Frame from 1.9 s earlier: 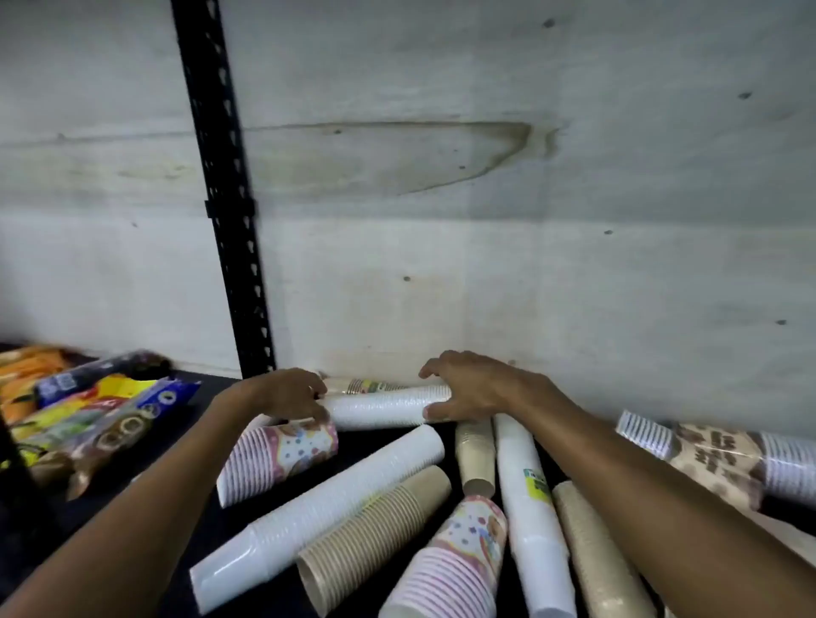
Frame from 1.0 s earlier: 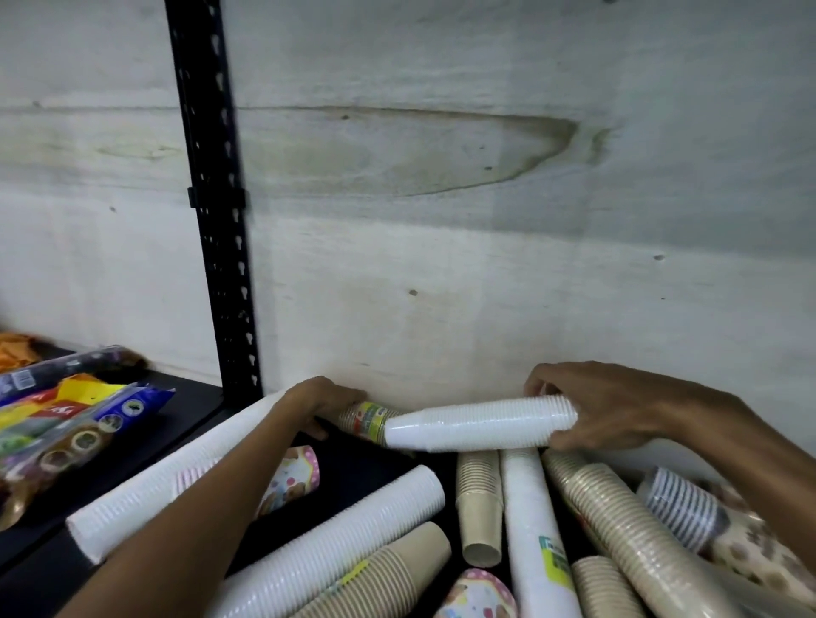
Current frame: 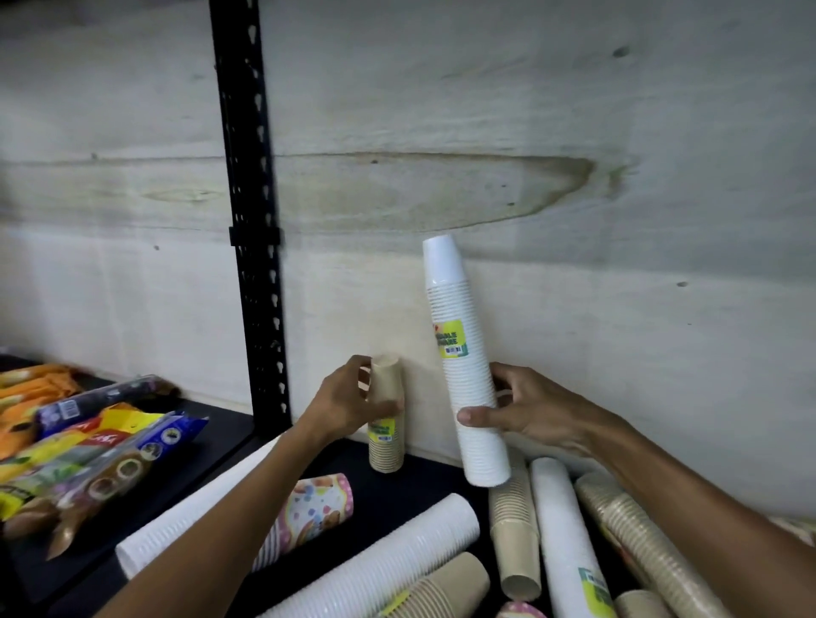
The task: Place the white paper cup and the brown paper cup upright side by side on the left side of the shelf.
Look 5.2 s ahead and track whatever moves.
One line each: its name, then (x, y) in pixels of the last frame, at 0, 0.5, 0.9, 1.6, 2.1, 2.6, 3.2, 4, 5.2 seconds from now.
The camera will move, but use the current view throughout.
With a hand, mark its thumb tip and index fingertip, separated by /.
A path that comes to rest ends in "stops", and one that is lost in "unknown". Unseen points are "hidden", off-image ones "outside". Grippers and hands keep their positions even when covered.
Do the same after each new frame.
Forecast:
tall white cup stack: (464, 361) (429, 374) stops
brown paper cup stack: (514, 525) (514, 525) (514, 525) (514, 525) (514, 525) (514, 525) (517, 506) (495, 456) (496, 442)
tall white cup stack: (573, 545) (573, 545) (573, 545) (573, 545) (573, 545) (573, 545) (576, 600) (598, 434) (553, 429)
left hand: (401, 406)/(381, 365) (389, 442)/(375, 407) (380, 442)/(364, 409) (381, 441)/(364, 406) (380, 444)/(355, 394) (491, 490)/(456, 484) (528, 569)/(474, 492) (524, 392)/(484, 385) (488, 483)/(469, 395)
right hand: (460, 417)/(458, 387) (418, 436)/(421, 397) (418, 435)/(431, 403) (410, 431)/(437, 408) (408, 437)/(439, 410) (532, 500)/(563, 507) outside (649, 415)/(642, 355) (537, 457)/(549, 394)

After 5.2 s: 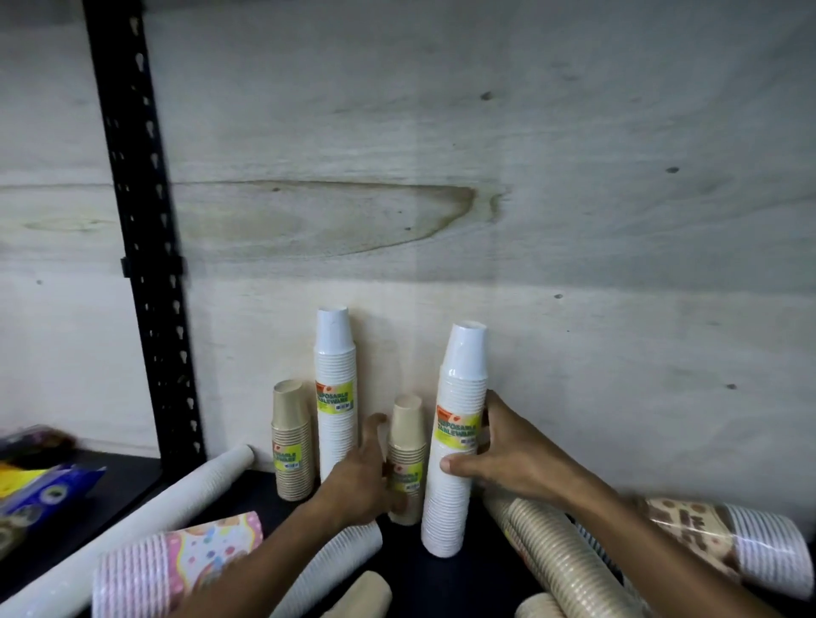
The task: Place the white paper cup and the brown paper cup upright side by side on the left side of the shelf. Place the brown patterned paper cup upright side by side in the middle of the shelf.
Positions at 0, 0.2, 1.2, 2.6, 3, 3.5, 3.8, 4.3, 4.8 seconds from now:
brown paper cup stack: (407, 459) (403, 460) (398, 452) (411, 425) stops
tall white cup stack: (454, 440) (446, 440) (455, 415) stops
brown paper cup stack: (564, 561) (564, 561) (564, 561) (506, 521) (418, 504) (408, 520) (414, 516) (426, 510) (431, 511)
brown patterned cup stack: (650, 534) (650, 534) (650, 534) (623, 512) (587, 495) (575, 488) (567, 488) (563, 489) (558, 488)
left hand: (405, 501)/(386, 414) (407, 500)/(389, 460) (392, 482)/(372, 462) (533, 486)/(512, 485) (442, 531)/(407, 472) (434, 507)/(397, 461) (462, 476)/(405, 419) (464, 476)/(416, 432) (466, 502)/(414, 437)
right hand: (440, 468)/(454, 406) (441, 485)/(449, 430) (454, 459)/(480, 405) (655, 518)/(663, 497) (598, 480)/(619, 443) (565, 470)/(587, 434) (550, 473)/(570, 427) (546, 478)/(557, 422) (565, 481)/(544, 419)

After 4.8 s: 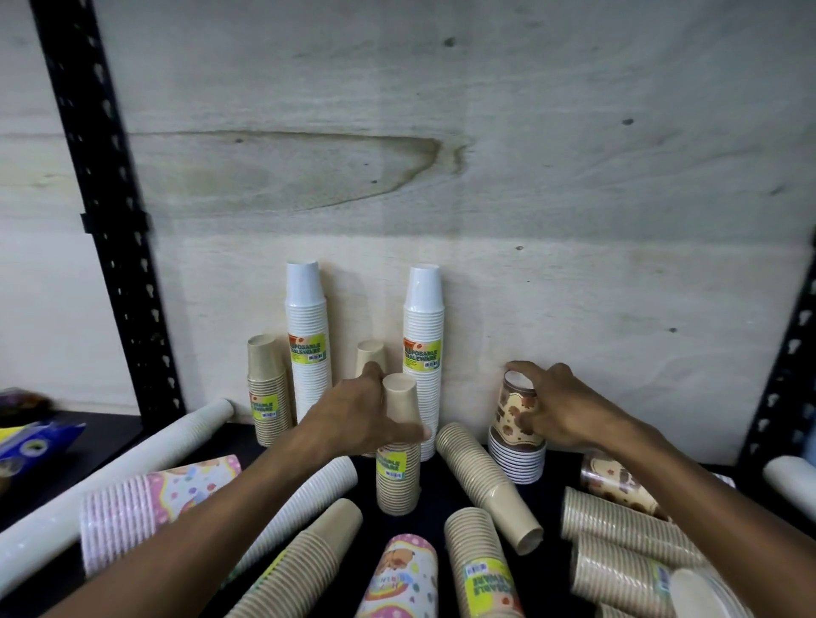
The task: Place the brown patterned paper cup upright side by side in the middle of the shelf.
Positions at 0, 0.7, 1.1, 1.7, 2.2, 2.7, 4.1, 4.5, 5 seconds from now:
brown patterned cup stack: (518, 427) (525, 427) (535, 424) stops
brown paper cup stack: (488, 487) (488, 487) (488, 487) (498, 481) (480, 435) (464, 426) (477, 411) stops
brown patterned cup stack: (627, 487) (627, 487) (627, 487) (637, 486) (649, 457) (612, 441) (609, 433) (602, 433) (614, 427)
left hand: (430, 435)/(384, 382) (422, 453)/(371, 385) (529, 504)/(488, 463) (565, 545)/(535, 473) (520, 421)/(509, 418) (496, 395)/(488, 368) (480, 373)/(487, 338) (479, 372)/(480, 336) (498, 360)/(481, 320)
right hand: (522, 418)/(506, 365) (521, 413)/(516, 356) (598, 451)/(607, 411) (631, 502)/(620, 449) (640, 468)/(632, 416) (618, 457)/(613, 415) (605, 438)/(598, 399) (600, 427)/(594, 392) (625, 431)/(630, 390)

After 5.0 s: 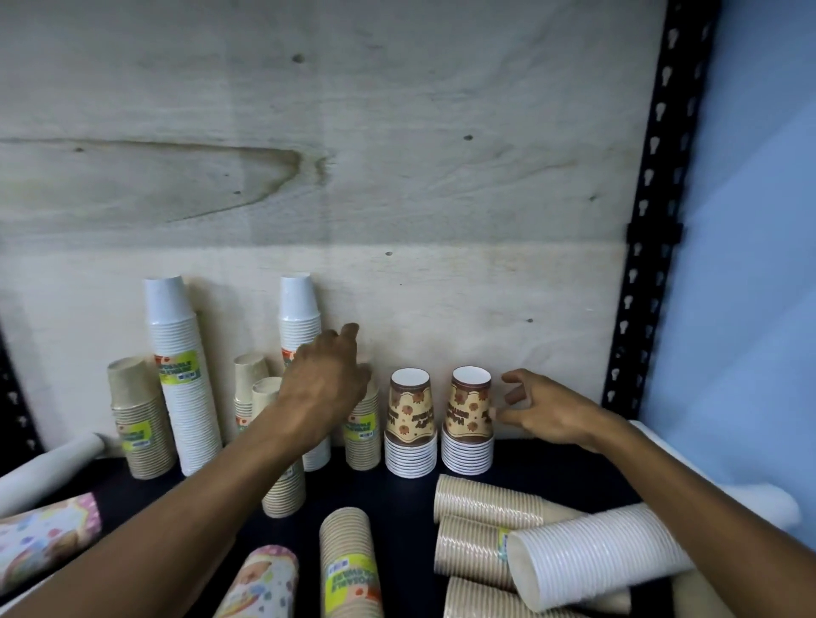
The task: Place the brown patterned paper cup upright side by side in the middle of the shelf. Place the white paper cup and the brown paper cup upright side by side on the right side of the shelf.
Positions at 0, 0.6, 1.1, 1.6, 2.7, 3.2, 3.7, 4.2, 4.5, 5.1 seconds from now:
brown paper cup stack: (507, 506) (507, 506) (514, 506) (520, 441) (543, 404) (551, 398) (558, 396) (564, 395) (563, 394) (572, 417)
tall white cup stack: (637, 545) (637, 545) (619, 542) (653, 411) (602, 372) (591, 368) stops
left hand: (371, 361)/(356, 324) (496, 474)/(483, 450) (502, 520)/(513, 468) (527, 469)/(501, 427) (543, 431)/(509, 402) (548, 432)/(518, 416) (549, 436)/(516, 420) (540, 445)/(513, 426) (533, 447)/(513, 432) (554, 464)/(526, 454)
right hand: (491, 416)/(500, 378) (655, 451)/(715, 481) (642, 478)/(691, 465) (647, 347)/(695, 282) (583, 401)/(596, 354) (575, 428)/(575, 381) (573, 421)/(581, 384) (573, 421)/(579, 384) (573, 421)/(578, 387) (632, 425)/(637, 414)

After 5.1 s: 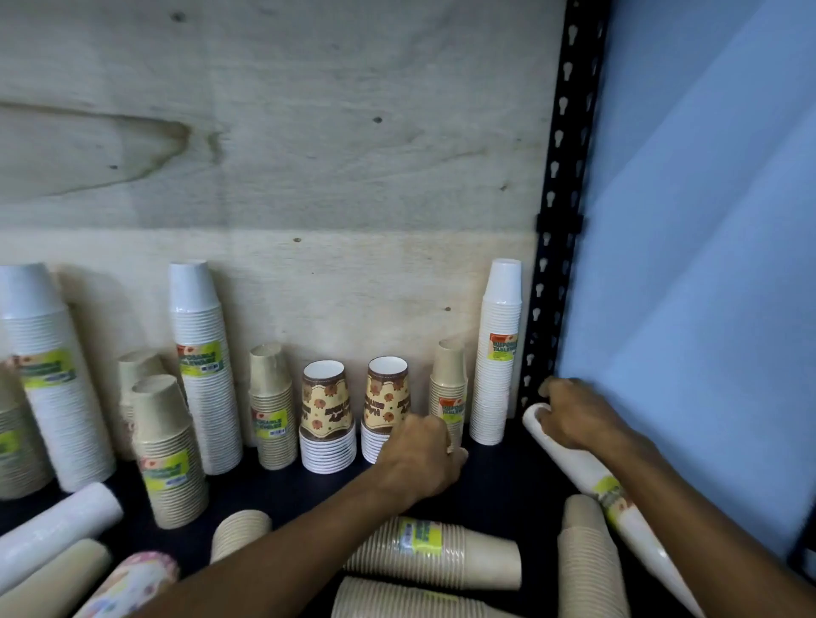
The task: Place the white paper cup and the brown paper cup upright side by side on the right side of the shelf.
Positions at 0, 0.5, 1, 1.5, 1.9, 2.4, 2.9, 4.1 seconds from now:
brown paper cup stack: (433, 553) (428, 554) (431, 539) (446, 452) (445, 443) (449, 441) (462, 429) (464, 381)
tall white cup stack: (612, 501) (629, 539) (631, 520) (586, 413) (555, 412) (557, 402) (529, 384) (524, 380)
brown paper cup stack: (414, 603) (414, 603) (414, 603) (414, 603) (414, 603) (414, 603) (414, 603) outside
left hand: (465, 449)/(440, 441) (449, 549)/(436, 517) (444, 553)/(454, 498) (462, 467)/(448, 422) (461, 455)/(438, 413) (463, 482)/(447, 420) (475, 471)/(452, 408) outside/(479, 594)
right hand: (539, 408)/(545, 397) (631, 489)/(644, 502) (647, 549)/(650, 495) (591, 384)/(605, 330) (544, 341)/(576, 265) (520, 448)/(540, 406) (511, 437)/(522, 390) (544, 538)/(614, 504)

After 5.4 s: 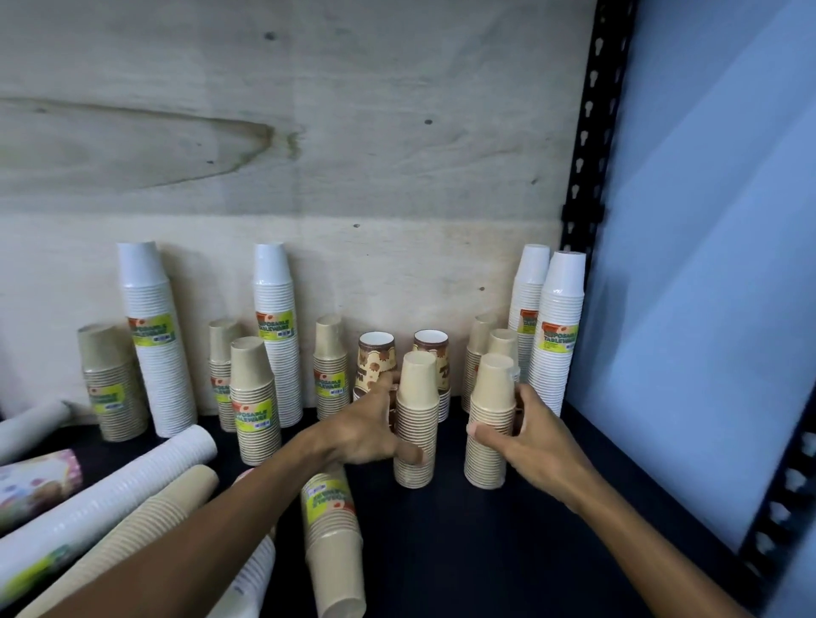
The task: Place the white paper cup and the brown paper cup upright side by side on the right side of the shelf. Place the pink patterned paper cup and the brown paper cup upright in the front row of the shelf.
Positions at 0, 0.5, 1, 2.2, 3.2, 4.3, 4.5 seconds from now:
brown paper cup stack: (416, 419) (416, 421) (417, 421) (438, 418) (432, 435) stops
brown paper cup stack: (490, 420) (491, 421) (490, 419) (495, 413) (476, 437) stops
pink patterned cup stack: (249, 573) (249, 573) (249, 573) (249, 573) (249, 573) (268, 439) (281, 426)
brown paper cup stack: (333, 538) (333, 538) (333, 538) (333, 538) (333, 538) (381, 429) (384, 421)
left hand: (427, 460)/(409, 375) (421, 469)/(413, 397) (420, 475)/(422, 414) (441, 477)/(436, 422) (318, 466)/(289, 435) (328, 435)/(291, 373) (336, 432)/(298, 370)
right hand: (468, 429)/(492, 382) (469, 470)/(488, 407) (478, 468)/(494, 409) (484, 463)/(503, 410) (416, 485)/(438, 479) (380, 398)/(355, 391) (384, 398)/(364, 361)

